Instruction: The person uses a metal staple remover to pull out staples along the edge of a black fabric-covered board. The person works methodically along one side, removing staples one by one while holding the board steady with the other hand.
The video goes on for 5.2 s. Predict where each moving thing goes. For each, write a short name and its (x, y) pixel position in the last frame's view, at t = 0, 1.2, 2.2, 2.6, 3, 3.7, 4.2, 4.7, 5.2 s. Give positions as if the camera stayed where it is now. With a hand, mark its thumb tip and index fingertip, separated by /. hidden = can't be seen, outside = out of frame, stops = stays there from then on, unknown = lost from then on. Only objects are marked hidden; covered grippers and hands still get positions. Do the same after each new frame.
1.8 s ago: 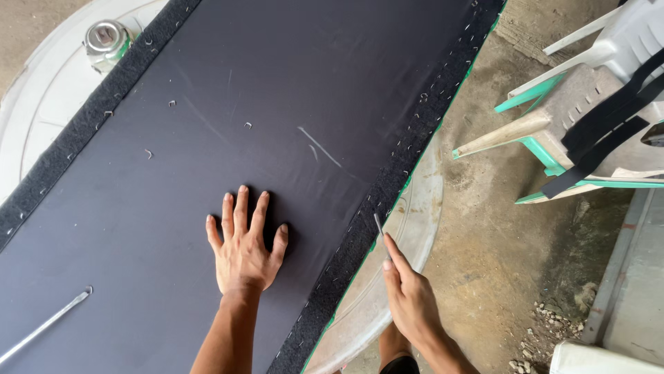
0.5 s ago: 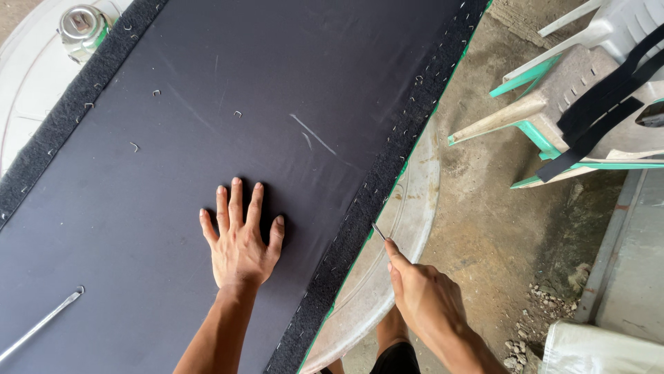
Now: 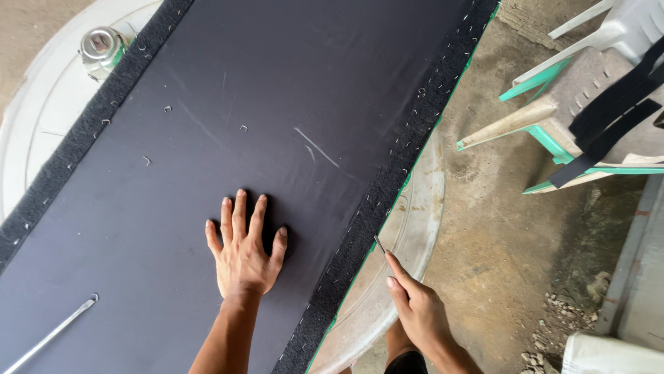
metal staple remover: (381, 246) (362, 237) (359, 225) (366, 228) (360, 226) (360, 233) (355, 254) (354, 253) (351, 250)
right hand: (387, 280)/(388, 251) (380, 273)/(375, 241) (373, 259)/(370, 234) (382, 259)/(379, 231) (368, 255)/(365, 227) (372, 261)/(374, 229) (375, 295)/(371, 262) (374, 283)/(374, 259) (367, 290)/(366, 258)

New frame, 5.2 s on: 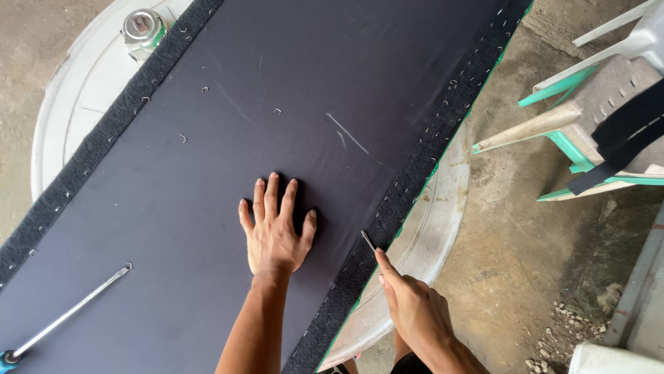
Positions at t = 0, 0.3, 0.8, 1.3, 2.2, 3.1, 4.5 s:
metal staple remover: (369, 242) (373, 247) (367, 244) (364, 230) (399, 252) (389, 251) (371, 255)
right hand: (383, 283)/(383, 251) (386, 285)/(387, 250) (375, 274)/(373, 236) (371, 265)/(373, 235) (411, 294)/(411, 268) (398, 288)/(397, 260) (400, 294)/(386, 262)

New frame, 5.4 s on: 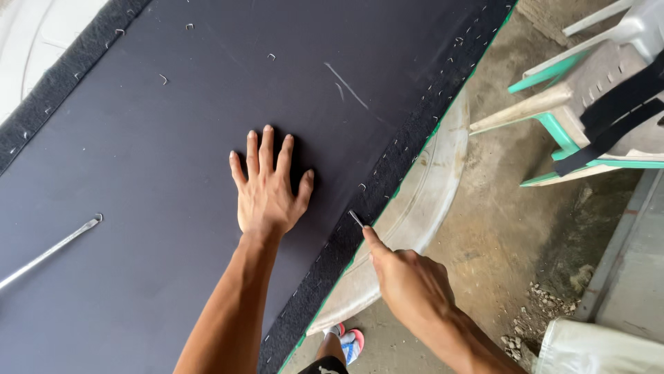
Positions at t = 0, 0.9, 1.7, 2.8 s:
metal staple remover: (358, 220) (361, 205) (364, 206) (374, 219)
left hand: (309, 172)/(286, 134) (303, 157)/(277, 125) (305, 155)/(280, 123) (308, 159)/(283, 127)
right hand: (375, 251)/(370, 218) (384, 239)/(374, 208) (381, 243)/(377, 208) (395, 258)/(390, 221)

